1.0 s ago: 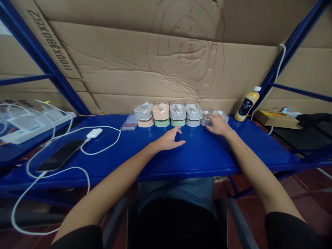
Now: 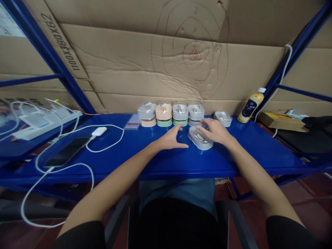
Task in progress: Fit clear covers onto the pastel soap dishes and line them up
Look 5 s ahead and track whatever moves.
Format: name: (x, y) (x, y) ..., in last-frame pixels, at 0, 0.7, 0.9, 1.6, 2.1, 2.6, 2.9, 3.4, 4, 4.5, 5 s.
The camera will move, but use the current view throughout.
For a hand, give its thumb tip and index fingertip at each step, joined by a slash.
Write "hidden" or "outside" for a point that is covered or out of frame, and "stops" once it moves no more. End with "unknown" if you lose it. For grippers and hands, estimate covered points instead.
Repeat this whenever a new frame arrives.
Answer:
grey soap dish: (200, 138) (190, 140) (188, 140) (187, 137) (177, 128) (189, 138) (191, 138) (192, 140) (213, 134) (211, 124) (208, 119)
clear soap dish cover: (200, 133) (190, 134) (198, 125) (207, 129) (206, 130) (207, 130) (207, 128) (193, 135) (212, 130) (211, 121) (208, 116)
left hand: (188, 148)/(185, 126) (189, 151)/(185, 121) (188, 150)/(188, 126) (187, 140)/(187, 137) (176, 133)/(172, 132) (187, 144)/(185, 138) (186, 147)/(187, 136) (189, 151)/(185, 121) (187, 145)/(183, 124) (186, 144)/(184, 126) (186, 144)/(184, 127)
right hand: (196, 127)/(198, 126) (189, 146)/(185, 127) (200, 132)/(197, 124) (205, 138)/(204, 127) (207, 142)/(204, 127) (207, 141)/(205, 127) (206, 138)/(206, 127) (194, 146)/(190, 130) (206, 138)/(214, 129) (210, 131)/(217, 130) (203, 124)/(205, 116)

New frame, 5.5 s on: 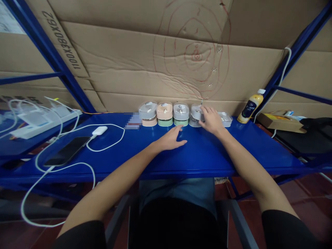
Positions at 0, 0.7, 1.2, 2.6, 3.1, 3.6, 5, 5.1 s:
grey soap dish: (197, 113) (187, 133) (190, 141) (188, 137) (193, 141) (192, 140) (225, 112) (224, 113)
clear soap dish cover: (197, 109) (187, 129) (192, 132) (209, 128) (200, 130) (193, 135) (225, 109) (224, 110)
left hand: (187, 141)/(185, 126) (186, 139)/(182, 124) (188, 150)/(188, 123) (186, 143)/(185, 135) (187, 150)/(187, 121) (189, 151)/(185, 121) (182, 131)/(179, 118) (182, 131)/(180, 119)
right hand: (200, 120)/(199, 108) (193, 146)/(188, 127) (191, 142)/(187, 126) (207, 137)/(205, 124) (197, 140)/(191, 125) (191, 146)/(184, 130) (221, 114)/(233, 108) (220, 115)/(233, 108)

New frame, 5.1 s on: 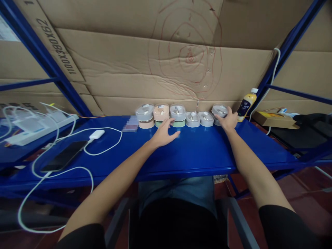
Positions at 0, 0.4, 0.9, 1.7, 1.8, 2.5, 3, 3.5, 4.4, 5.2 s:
grey soap dish: (178, 113) (179, 113) (181, 115) (184, 138) (184, 139) (183, 135) (176, 128) (186, 139) (186, 130) (204, 112)
clear soap dish cover: (178, 110) (179, 110) (182, 111) (184, 134) (185, 133) (205, 131) (204, 131) (200, 123) (185, 125) (204, 109)
left hand: (179, 132)/(176, 120) (179, 127)/(180, 112) (178, 125)/(184, 113) (183, 151)/(186, 128) (181, 149)/(183, 125) (180, 138)/(181, 136) (174, 134)/(172, 132) (184, 149)/(183, 128) (181, 137)/(175, 117) (181, 136)/(179, 126)
right hand: (216, 114)/(229, 108) (225, 110)/(233, 109) (233, 106)/(233, 106) (183, 148)/(179, 129) (183, 146)/(180, 127) (203, 140)/(203, 129) (205, 141)/(203, 130) (196, 133)/(195, 118) (191, 138)/(187, 120) (199, 111)/(210, 107)

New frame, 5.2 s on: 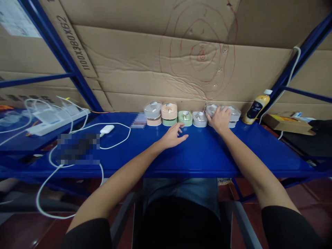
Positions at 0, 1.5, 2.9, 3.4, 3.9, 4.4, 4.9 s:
grey soap dish: (199, 120) (193, 138) (182, 128) (189, 136) (191, 137) stops
clear soap dish cover: (199, 116) (192, 131) (205, 129) (204, 123) (191, 133) (189, 134) (189, 135)
left hand: (188, 136)/(185, 126) (189, 146)/(187, 120) (180, 134)/(178, 130) (186, 145)/(187, 129) (188, 147)/(186, 121) stops
right hand: (206, 111)/(218, 107) (189, 138)/(188, 124) (203, 137)/(204, 127) (200, 131)/(201, 119) (191, 143)/(184, 129) (189, 144)/(182, 129) (189, 145)/(182, 129)

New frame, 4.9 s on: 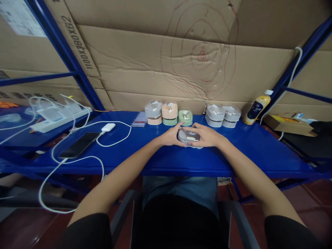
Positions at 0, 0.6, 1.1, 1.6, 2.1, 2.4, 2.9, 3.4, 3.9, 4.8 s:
grey soap dish: (189, 138) (190, 133) (201, 125) (200, 124) (202, 118) stops
green soap dish: (185, 118) (185, 118) (185, 118) (185, 118) (185, 116) (186, 134) (193, 138) (189, 134) (181, 126) (192, 139)
clear soap dish cover: (189, 134) (190, 130) (201, 122) (200, 121) (200, 115) stops
clear soap dish cover: (185, 114) (185, 114) (185, 114) (185, 114) (185, 114) (186, 130) (193, 134) (206, 119) (207, 123) (197, 126)
left hand: (186, 147)/(187, 122) (183, 140)/(183, 123) (181, 131)/(182, 128) (182, 132)/(183, 129) (190, 129)/(192, 117) (193, 141)/(184, 126) (192, 151)/(192, 126) (188, 141)/(188, 136) (180, 128)/(177, 130) (188, 147)/(188, 121)
right hand: (189, 144)/(182, 128) (194, 143)/(190, 126) (196, 131)/(207, 122) (195, 134)/(202, 135) (193, 132)/(197, 129) (199, 123)/(200, 127) (189, 150)/(184, 126) (201, 122)/(204, 115) (200, 124)/(202, 122) (194, 135)/(192, 121)

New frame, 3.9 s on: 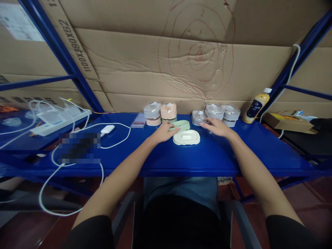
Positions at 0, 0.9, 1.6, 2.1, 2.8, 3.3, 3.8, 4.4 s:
green soap dish: (181, 127) (191, 139) (191, 139) (186, 134) (195, 111) stops
clear soap dish cover: (206, 123) (196, 126) (191, 134) (186, 130) (195, 108) stops
left hand: (179, 128)/(176, 131) (187, 147)/(187, 121) (190, 150)/(184, 121) (184, 144)/(183, 121) (167, 117)/(165, 110) (151, 125)/(135, 115) (147, 124)/(133, 116) (147, 133)/(135, 122)
right hand: (199, 123)/(201, 122) (193, 135)/(191, 121) (188, 146)/(183, 129) (192, 144)/(186, 125) (194, 115)/(202, 106) (192, 112)/(203, 105) stops

